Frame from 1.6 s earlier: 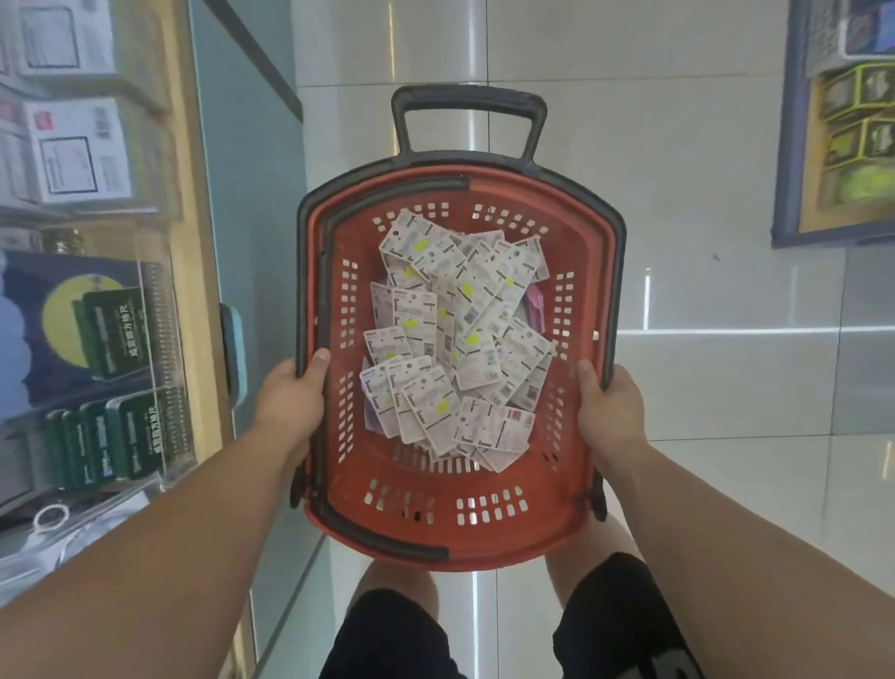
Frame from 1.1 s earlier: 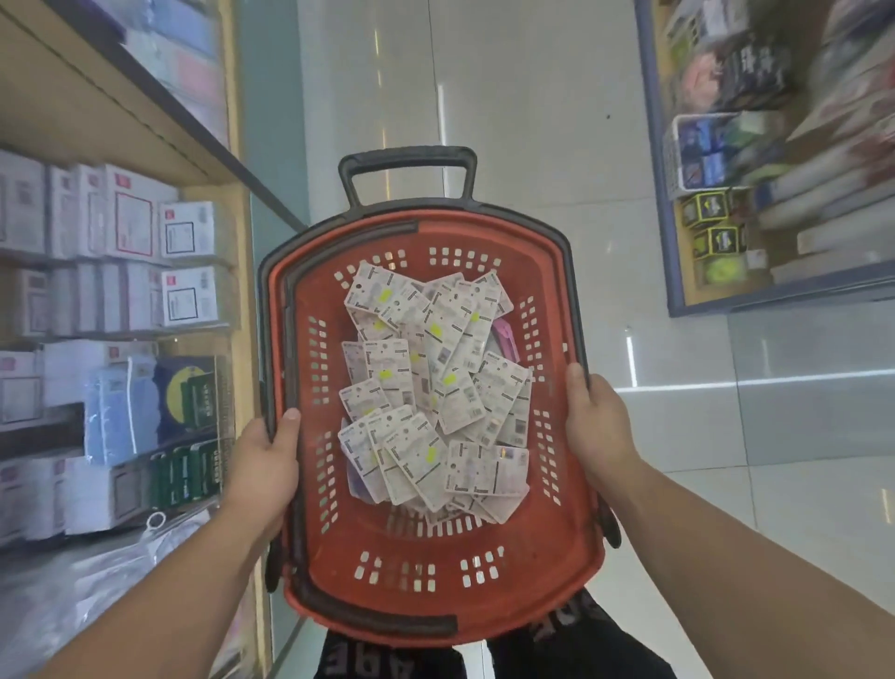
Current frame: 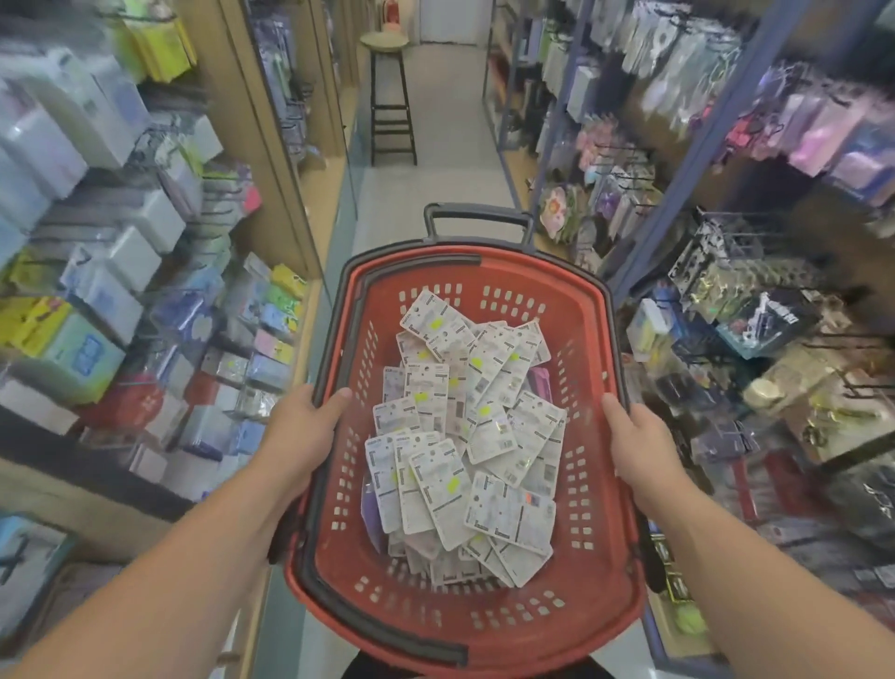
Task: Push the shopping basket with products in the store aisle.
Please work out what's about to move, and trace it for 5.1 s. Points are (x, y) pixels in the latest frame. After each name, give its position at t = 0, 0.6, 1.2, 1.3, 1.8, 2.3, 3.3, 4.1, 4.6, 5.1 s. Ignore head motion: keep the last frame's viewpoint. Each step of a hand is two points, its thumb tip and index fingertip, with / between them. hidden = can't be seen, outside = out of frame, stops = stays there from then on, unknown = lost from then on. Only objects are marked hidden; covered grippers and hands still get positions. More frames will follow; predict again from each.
red shopping basket: (466, 455) (456, 254) (428, 137) (425, 124) (428, 82) (422, 43) outside outside stops
left hand: (346, 382)/(334, 407) (378, 186)/(366, 201) (362, 87)/(363, 94) (362, 70)/(363, 79) (379, 27)/(373, 44) outside/(375, 13) outside outside outside outside
right hand: (604, 389)/(598, 420) (540, 194)/(543, 214) (485, 85)/(484, 95) (479, 71)/(480, 84) (471, 37)/(474, 53) (457, 1)/(458, 11) outside outside stops

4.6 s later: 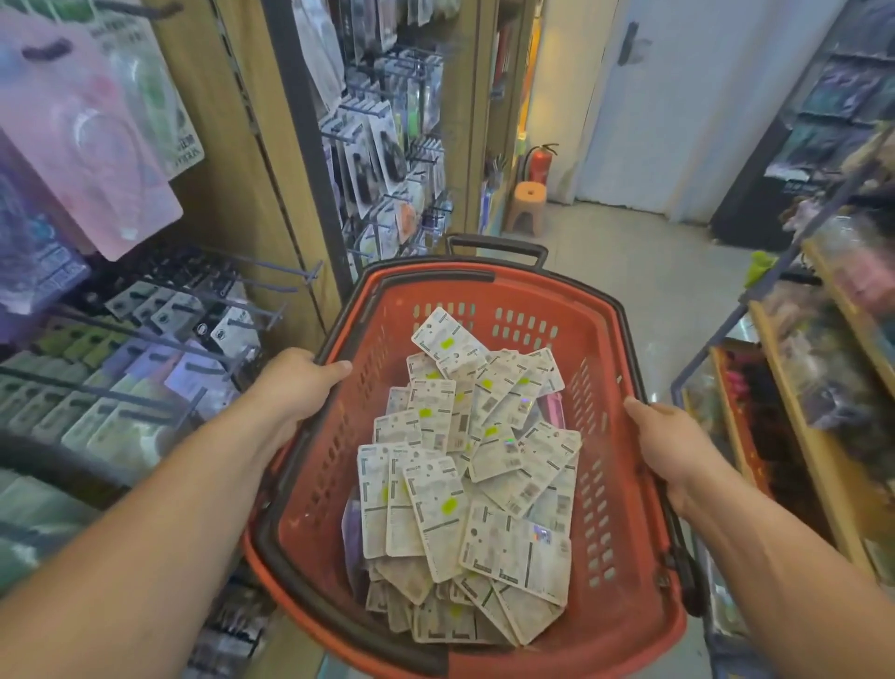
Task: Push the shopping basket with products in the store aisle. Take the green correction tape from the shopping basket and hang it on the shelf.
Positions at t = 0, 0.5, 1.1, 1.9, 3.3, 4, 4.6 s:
red shopping basket: (475, 469) (472, 494) (471, 503) (449, 502) (464, 456) stops
green correction tape pack: hidden hidden hidden hidden (375, 548) (379, 443) (375, 506)
left hand: (352, 360)/(329, 389) (336, 377)/(308, 392) (328, 382)/(290, 378) (327, 393)/(301, 421) (376, 559)/(366, 525) (399, 473)/(390, 451) (402, 512)/(390, 501)
right hand: (628, 398)/(610, 421) (631, 430)/(612, 455) (640, 435)/(621, 459) (608, 449)/(591, 471) (450, 559)/(456, 545) (429, 392)/(417, 390) (452, 421)/(454, 416)

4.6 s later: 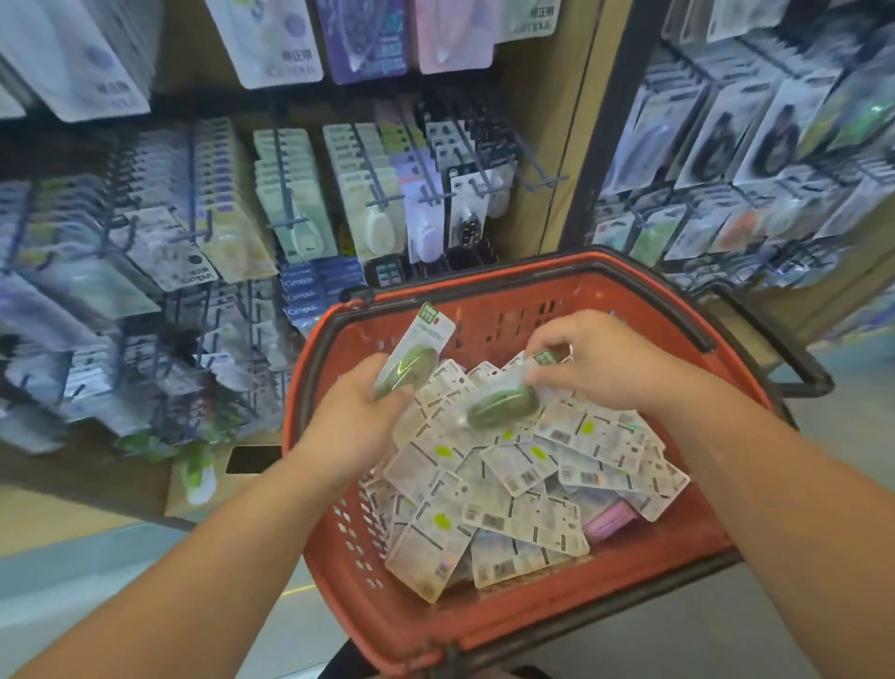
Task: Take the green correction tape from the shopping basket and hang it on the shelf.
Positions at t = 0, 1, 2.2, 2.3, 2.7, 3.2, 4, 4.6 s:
green correction tape pack: (411, 360) (327, 395) (390, 392) (373, 394) (335, 398) (383, 363) (400, 376) (319, 383)
green correction tape pack: (501, 402) (341, 426) (402, 421) (385, 422) (356, 430) (391, 386) (413, 399) (339, 409)
green correction tape pack: hidden (424, 460) (425, 408) (407, 409) (372, 415) (415, 377) (437, 391) (357, 395)
green correction tape pack: hidden hidden hidden hidden (430, 427) (486, 383) (502, 379) (384, 396)
left hand: (421, 383)/(424, 371) (367, 419)/(329, 381) (442, 404)/(409, 370) (423, 405)/(385, 370) (396, 413)/(347, 381) (435, 396)/(390, 353) (451, 380)/(421, 349) (403, 401)/(337, 366)
right hand: (523, 377)/(528, 374) (440, 444)/(477, 433) (482, 383)/(482, 387) (493, 396)/(503, 386) (440, 428)/(461, 397) (501, 367)/(500, 368) (479, 340)/(479, 363) (472, 342)/(472, 341)

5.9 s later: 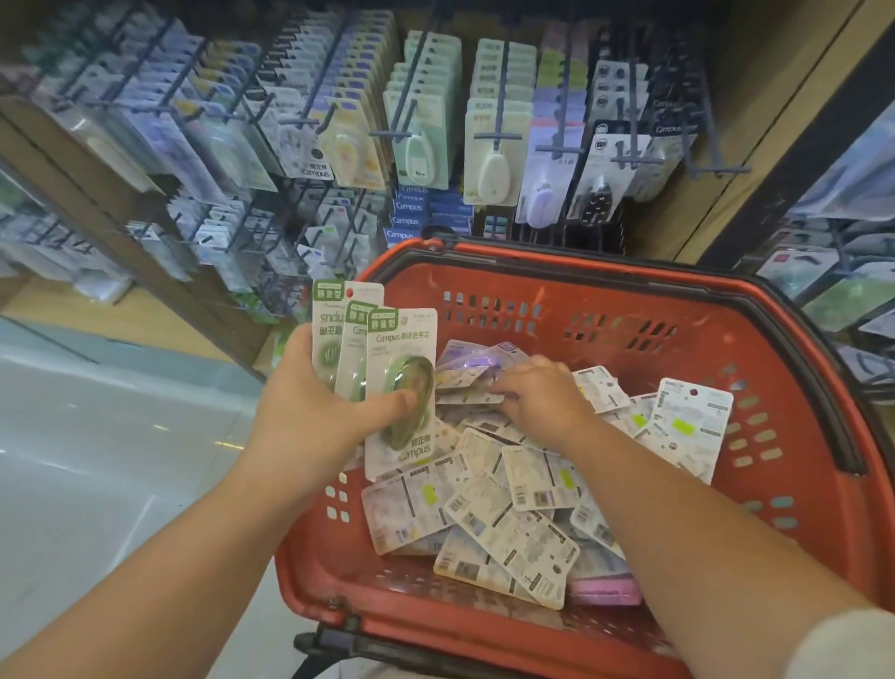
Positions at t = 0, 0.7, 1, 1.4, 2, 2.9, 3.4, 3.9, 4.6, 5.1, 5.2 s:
green correction tape pack: (345, 347) (443, 362) (447, 374) (347, 345) (379, 348) (398, 310) (39, 195) outside outside outside outside
green correction tape pack: (352, 378) (443, 389) (446, 401) (354, 375) (384, 375) (411, 339) (58, 224) outside outside outside outside
green correction tape pack: (375, 378) (463, 381) (462, 393) (373, 366) (406, 369) (432, 326) (75, 203) outside outside outside outside
green correction tape pack: (400, 392) (470, 388) (468, 400) (382, 372) (413, 375) (439, 331) (90, 208) outside outside outside outside
green correction tape pack: (468, 398) (523, 405) (481, 411) (405, 379) (430, 383) (463, 332) (126, 209) outside outside outside outside
green correction tape pack: hidden hidden hidden (529, 391) (566, 390) (560, 328) (232, 186) outside outside outside outside
left hand: (414, 407)/(365, 338) (481, 397)/(480, 344) (500, 422)/(498, 359) (416, 388)/(358, 322) (445, 390)/(384, 319) (486, 338)/(419, 278) (97, 218)/(95, 147) outside outside outside outside
right hand: (500, 398)/(482, 386) (537, 337)/(552, 349) (486, 336)/(506, 342) (529, 394)/(570, 369) (589, 396)/(576, 389) (539, 339)/(532, 272) (228, 163)/(212, 116) outside outside outside outside

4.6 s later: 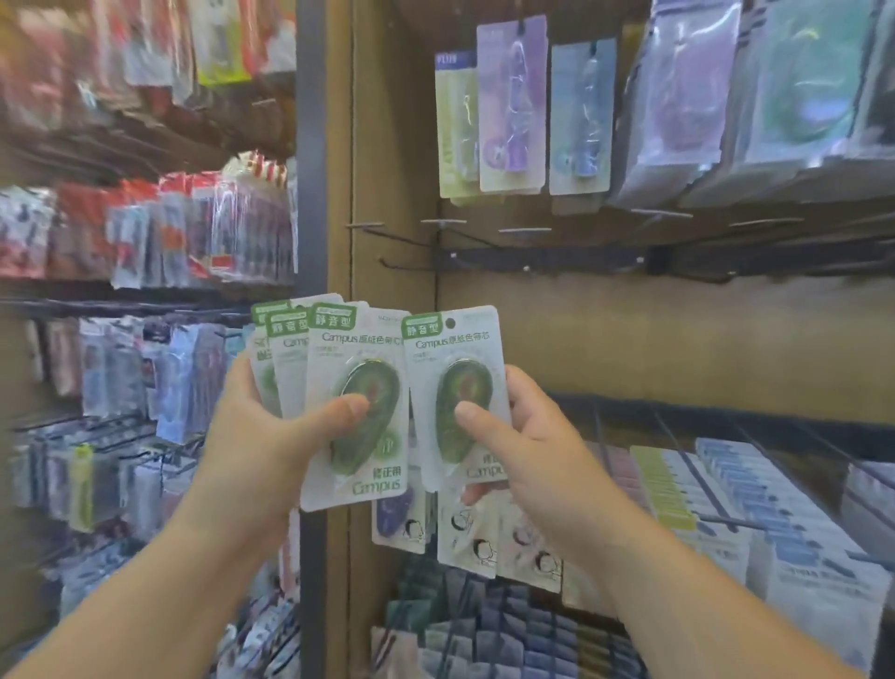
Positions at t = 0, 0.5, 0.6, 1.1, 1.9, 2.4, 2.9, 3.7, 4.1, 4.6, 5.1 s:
green correction tape pack: (299, 385) (208, 341) (202, 335) (213, 342) (220, 362) (214, 348) (235, 348) (228, 347) (223, 345) (226, 349) (230, 328)
green correction tape pack: (305, 406) (214, 362) (209, 357) (215, 363) (225, 381) (218, 367) (237, 366) (231, 364) (227, 362) (229, 366) (235, 348)
green correction tape pack: (324, 396) (235, 353) (226, 348) (229, 352) (235, 372) (226, 354) (249, 347) (235, 350) (233, 348) (236, 353) (241, 335)
green correction tape pack: (331, 399) (235, 354) (227, 350) (226, 354) (234, 372) (224, 353) (248, 348) (237, 349) (235, 345) (237, 351) (241, 330)
green correction tape pack: (357, 406) (267, 362) (261, 354) (266, 366) (265, 382) (261, 365) (294, 350) (389, 318) (393, 314) (427, 311) (342, 296)
green correction tape pack: (457, 398) (391, 312) (387, 312) (377, 308) (421, 310) (334, 297) (334, 297) hidden hidden hidden hidden
left hand: (368, 415)/(317, 346) (264, 367)/(230, 310) (253, 365)/(225, 309) (254, 374)/(239, 319) (246, 388)/(249, 334) (235, 375)/(256, 318) (249, 338)/(272, 310) (261, 367)/(254, 320) (262, 365)/(250, 317) (254, 365)/(252, 320) (256, 343)/(267, 298)
right hand: (465, 402)/(453, 377) (390, 318)/(391, 306) (383, 316)/(386, 306) (375, 317)/(381, 307) (418, 313)/(424, 320) (314, 314)/(334, 303) (281, 363)/(293, 335) (381, 319)/(385, 307) (387, 309)/(394, 299) (421, 304)/(432, 310) (235, 341)/(274, 305)

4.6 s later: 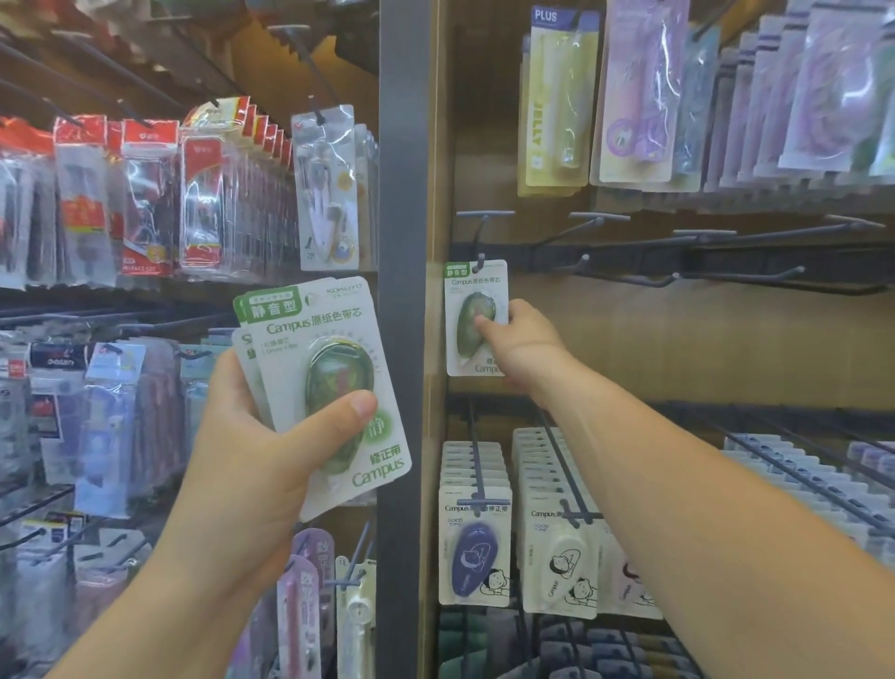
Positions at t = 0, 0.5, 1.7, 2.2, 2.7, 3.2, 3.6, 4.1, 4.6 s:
green correction tape pack: (301, 392) (320, 361) (302, 378) (304, 378) (303, 375) (285, 383) (346, 378) (365, 389) (333, 374)
green correction tape pack: (308, 417) (331, 392) (321, 404) (322, 407) (322, 406) (300, 420) (365, 424) (383, 423) (360, 405)
green correction tape pack: (316, 396) (338, 371) (348, 387) (349, 387) (350, 387) (331, 404) (398, 403) (436, 379) (485, 328)
green correction tape pack: (330, 395) (347, 365) (496, 317) (488, 320) (479, 327) (488, 316) (482, 311) (482, 311) hidden
left hand: (363, 415)/(320, 344) (393, 387)/(347, 312) (338, 373)/(322, 331) (343, 373)/(329, 330) (342, 382)/(327, 331) (317, 407)/(313, 347) (400, 419)/(367, 339) (392, 418)/(386, 341) (361, 403)/(347, 333)
right hand: (479, 310)/(486, 317) (386, 388)/(398, 326) (499, 335)/(506, 313) (492, 334)/(501, 316) (480, 335)/(490, 321) (485, 314)/(520, 286) (388, 439)/(418, 366) (440, 400)/(454, 352) (488, 328)/(501, 290)

